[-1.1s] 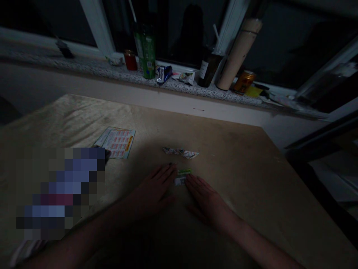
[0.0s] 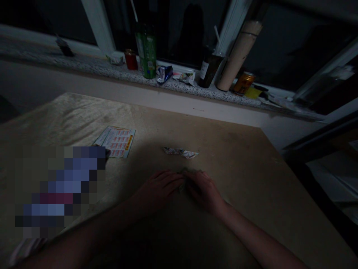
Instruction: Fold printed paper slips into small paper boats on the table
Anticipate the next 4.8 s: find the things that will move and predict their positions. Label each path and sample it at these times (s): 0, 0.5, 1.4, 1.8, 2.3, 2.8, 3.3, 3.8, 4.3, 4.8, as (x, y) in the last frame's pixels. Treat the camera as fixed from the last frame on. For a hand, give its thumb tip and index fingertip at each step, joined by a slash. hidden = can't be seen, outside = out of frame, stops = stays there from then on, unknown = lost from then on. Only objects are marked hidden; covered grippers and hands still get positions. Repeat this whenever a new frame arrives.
green and white printed paper slip: (183, 179) (182, 181) (177, 178) (177, 176) (179, 176) (178, 173) stops
left hand: (177, 189)/(185, 182) (170, 183)/(179, 175) (171, 196)/(176, 172) (174, 212)/(181, 182) (173, 210)/(181, 181) (174, 213)/(181, 182) (174, 215)/(181, 180) unknown
right hand: (189, 185)/(183, 175) (187, 191)/(182, 181) (186, 191)/(178, 178) (189, 190)/(181, 178) (190, 191)/(183, 180) (184, 175)/(187, 172) (181, 170)/(185, 171) (182, 170)/(185, 171) (182, 170)/(184, 171) (185, 171)/(184, 170)

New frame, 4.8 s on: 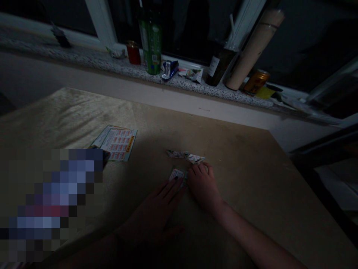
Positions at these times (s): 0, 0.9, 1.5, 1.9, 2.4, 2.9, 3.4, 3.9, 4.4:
left hand: (181, 227)/(188, 188) (184, 235)/(186, 194) (181, 233)/(186, 196) (181, 229)/(188, 192) (179, 231)/(186, 193) (182, 231)/(187, 194) (181, 232)/(186, 194) (182, 230)/(187, 193) (183, 227)/(187, 193)
right hand: (191, 176)/(189, 175) (190, 175)/(188, 175) (192, 214)/(184, 190) (193, 209)/(184, 188) (194, 203)/(188, 188) (198, 196)/(193, 184) (197, 207)/(191, 186) (192, 206)/(186, 187) (193, 201)/(184, 187)

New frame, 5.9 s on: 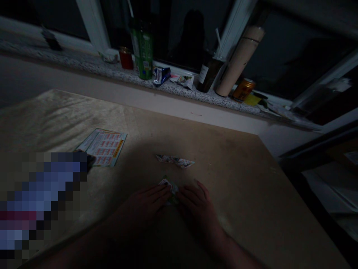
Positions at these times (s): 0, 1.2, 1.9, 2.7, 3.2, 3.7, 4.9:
green and white printed paper slip: (171, 192) (177, 187) (177, 200) (178, 198) (178, 200) (181, 200) (172, 201)
left hand: (164, 205)/(173, 193) (161, 206)/(169, 183) (168, 226)/(180, 194) (167, 237)/(179, 196) (167, 237)/(179, 196) (167, 238)/(179, 197) (166, 234)/(177, 198)
right hand: (180, 203)/(174, 195) (192, 194)/(191, 199) (186, 194)/(191, 202) (189, 204)/(188, 190) (188, 211)/(188, 193) (190, 210)/(190, 193) (182, 224)/(170, 204)

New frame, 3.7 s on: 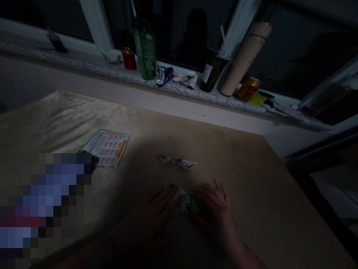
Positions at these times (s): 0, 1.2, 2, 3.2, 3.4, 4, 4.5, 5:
green and white printed paper slip: (184, 202) (175, 203) (169, 205) (175, 200) (172, 198) (173, 197) (173, 201) (173, 202)
left hand: (171, 241)/(183, 199) (169, 236)/(180, 200) (159, 222)/(176, 186) (169, 232)/(175, 196) (168, 249)/(173, 208) (163, 254)/(173, 209) (160, 251)/(172, 209) (161, 248)/(172, 208)
right hand: (194, 213)/(194, 196) (185, 227)/(173, 206) (175, 237)/(167, 205) (176, 238)/(168, 205) (176, 240)/(169, 204) (178, 230)/(169, 203) (182, 221)/(174, 195) (180, 216)/(176, 192)

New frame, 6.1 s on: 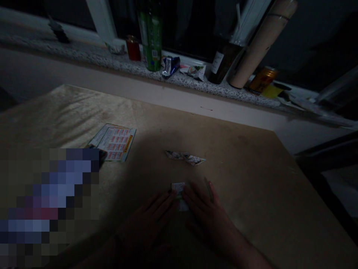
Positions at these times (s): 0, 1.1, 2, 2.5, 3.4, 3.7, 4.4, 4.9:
green and white printed paper slip: (180, 197) (180, 196) (180, 195) (178, 195) (180, 195) (180, 197) (185, 203) (186, 203)
left hand: (167, 240)/(180, 204) (172, 241)/(180, 202) (172, 222)/(180, 190) (172, 208)/(180, 188) (175, 217)/(189, 194) (175, 219)/(189, 193) (176, 219)/(188, 194) (173, 228)/(189, 203)
right hand: (192, 217)/(182, 198) (192, 220)/(183, 210) (189, 221)/(181, 213) (189, 223)/(179, 213) (193, 213)/(186, 196) (194, 215)/(188, 194) (196, 214)/(192, 204) (189, 224)/(189, 190)

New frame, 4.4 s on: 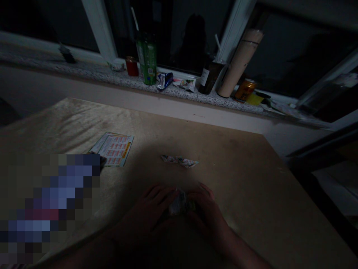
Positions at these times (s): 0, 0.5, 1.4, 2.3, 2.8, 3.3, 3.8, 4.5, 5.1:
green and white printed paper slip: (180, 203) (181, 204) (177, 204) (182, 198) (179, 189) (177, 188) stops
left hand: (171, 218)/(182, 194) (169, 227)/(183, 202) (168, 230)/(183, 197) (167, 247)/(181, 206) (169, 237)/(182, 200) (169, 239)/(182, 200) (171, 239)/(182, 199) (172, 241)/(183, 200) (172, 244)/(182, 200)
right hand: (189, 212)/(185, 203) (184, 223)/(183, 190) (190, 218)/(179, 207) (195, 214)/(187, 198) (190, 199)/(187, 192) (183, 186)/(187, 185) (181, 186)/(185, 185) (180, 186)/(184, 183) (185, 206)/(177, 192)

